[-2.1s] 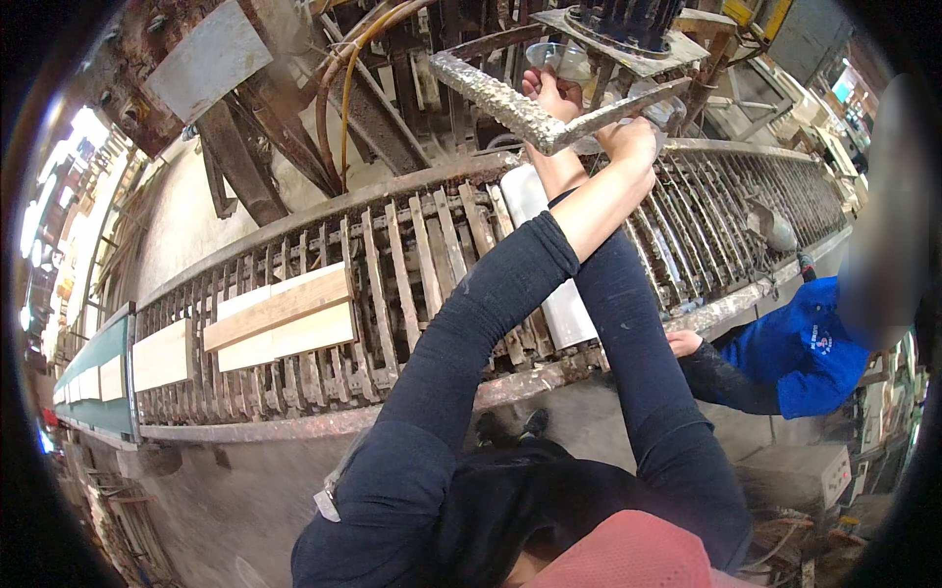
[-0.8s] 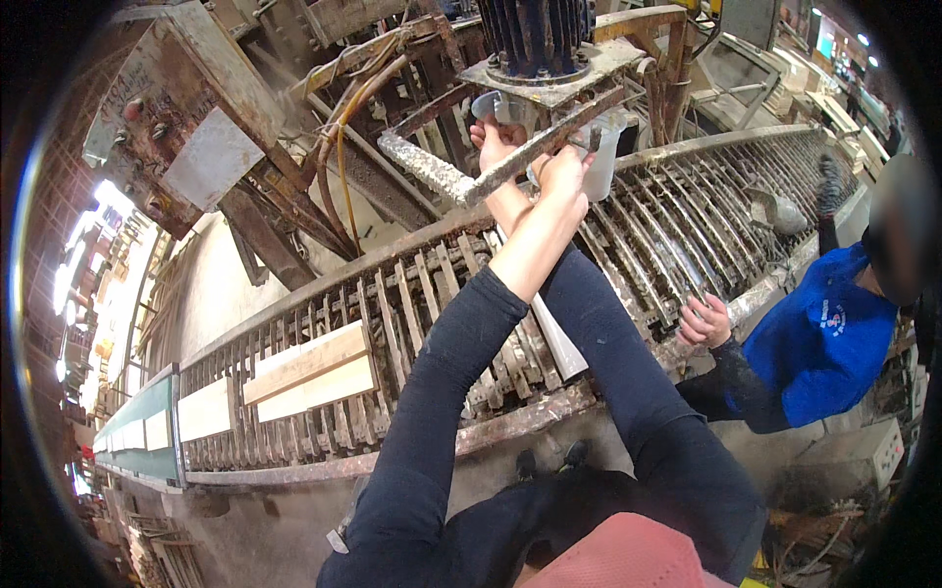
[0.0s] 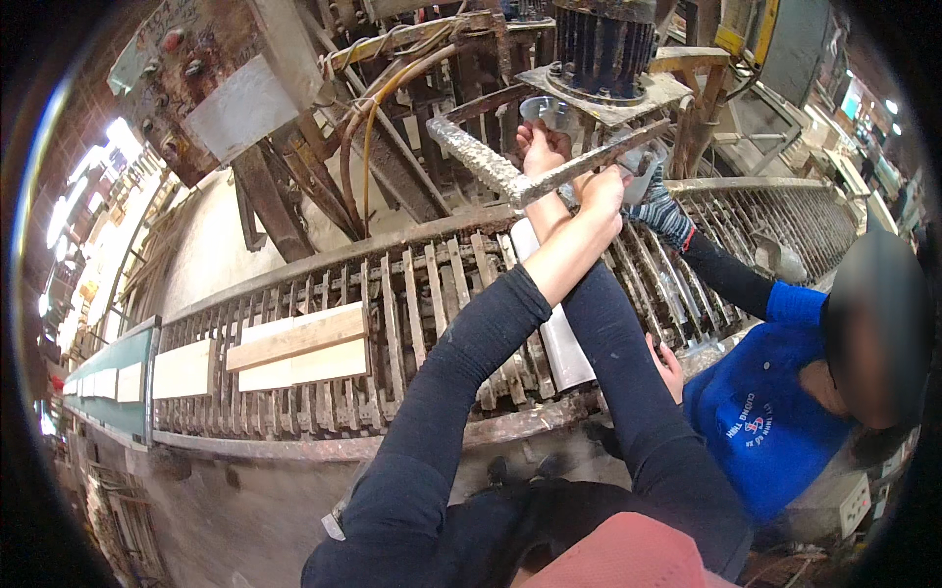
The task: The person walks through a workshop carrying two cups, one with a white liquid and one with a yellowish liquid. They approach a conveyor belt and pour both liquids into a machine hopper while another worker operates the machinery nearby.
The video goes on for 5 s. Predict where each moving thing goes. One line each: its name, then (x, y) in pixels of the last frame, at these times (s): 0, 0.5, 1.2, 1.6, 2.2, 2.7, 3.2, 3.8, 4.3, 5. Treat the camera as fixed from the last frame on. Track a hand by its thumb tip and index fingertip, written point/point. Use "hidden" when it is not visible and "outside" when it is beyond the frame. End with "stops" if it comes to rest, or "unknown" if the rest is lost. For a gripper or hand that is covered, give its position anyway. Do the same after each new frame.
translucent plastic cup with white liquid: (636, 171) (625, 160) (589, 180) (589, 180) (589, 180) (609, 185) (606, 190) (617, 187) (618, 190) (624, 185)
left hand: (618, 161)/(609, 150) (620, 166)/(615, 152) (606, 188)/(612, 179) (500, 159)/(502, 168) (517, 111)/(527, 117) (526, 104)/(534, 114) (530, 102)/(536, 110) (528, 98)/(535, 108) (523, 98)/(532, 109) (530, 106)/(539, 111)
right hand: (540, 121)/(538, 121) (544, 115)/(539, 117) (543, 116)/(543, 118) (540, 114)/(542, 119) (594, 189)/(590, 188) (656, 147)/(657, 143) (664, 142)/(657, 138) (663, 139)/(653, 140) (660, 141)/(649, 137) (660, 147)/(661, 139)

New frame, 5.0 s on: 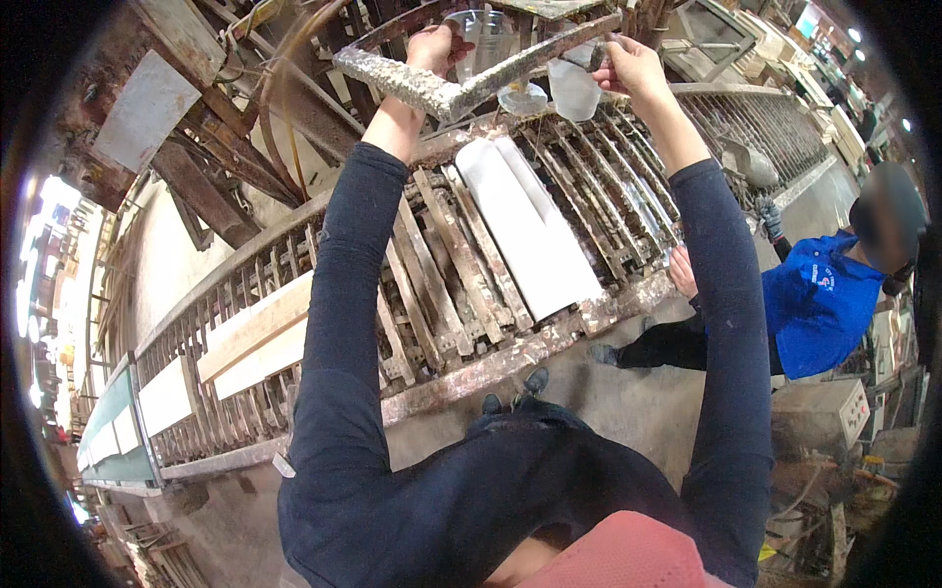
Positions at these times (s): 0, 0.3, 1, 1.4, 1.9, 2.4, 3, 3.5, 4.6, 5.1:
translucent plastic cup with white liquid: (575, 82) (575, 82) (582, 80) (584, 78) (585, 81) (585, 76) (597, 75) (594, 79) stops

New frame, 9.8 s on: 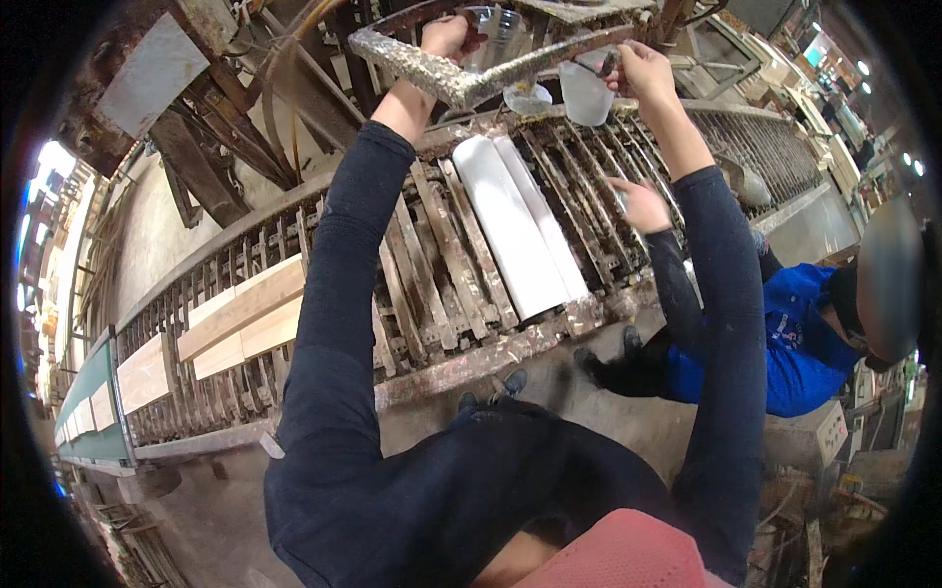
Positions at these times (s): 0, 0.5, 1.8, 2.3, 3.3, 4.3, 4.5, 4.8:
clear plastic cup with yellowish liquid: (490, 37) (489, 50) (490, 39) (459, 50) (487, 46) stops
left hand: (469, 16)/(477, 17) (461, 10)/(470, 17) (468, 14)/(479, 19) (448, 13)/(454, 26) (468, 9)/(474, 22) stops

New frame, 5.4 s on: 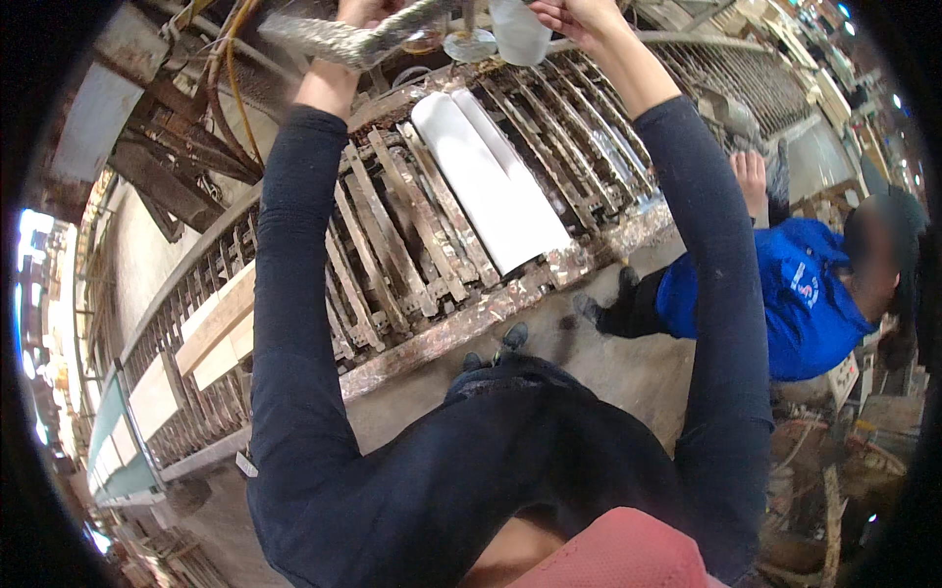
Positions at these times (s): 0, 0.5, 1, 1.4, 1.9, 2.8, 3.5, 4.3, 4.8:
clear plastic cup with yellowish liquid: (418, 21) (396, 19) (396, 20) (391, 22) (386, 25) (408, 14) (416, 10) (408, 12) (406, 7)
translucent plastic cup with white liquid: (520, 29) (506, 31) (512, 17) (525, 12) (524, 10) (527, 17) (515, 11) (523, 10) (519, 19)

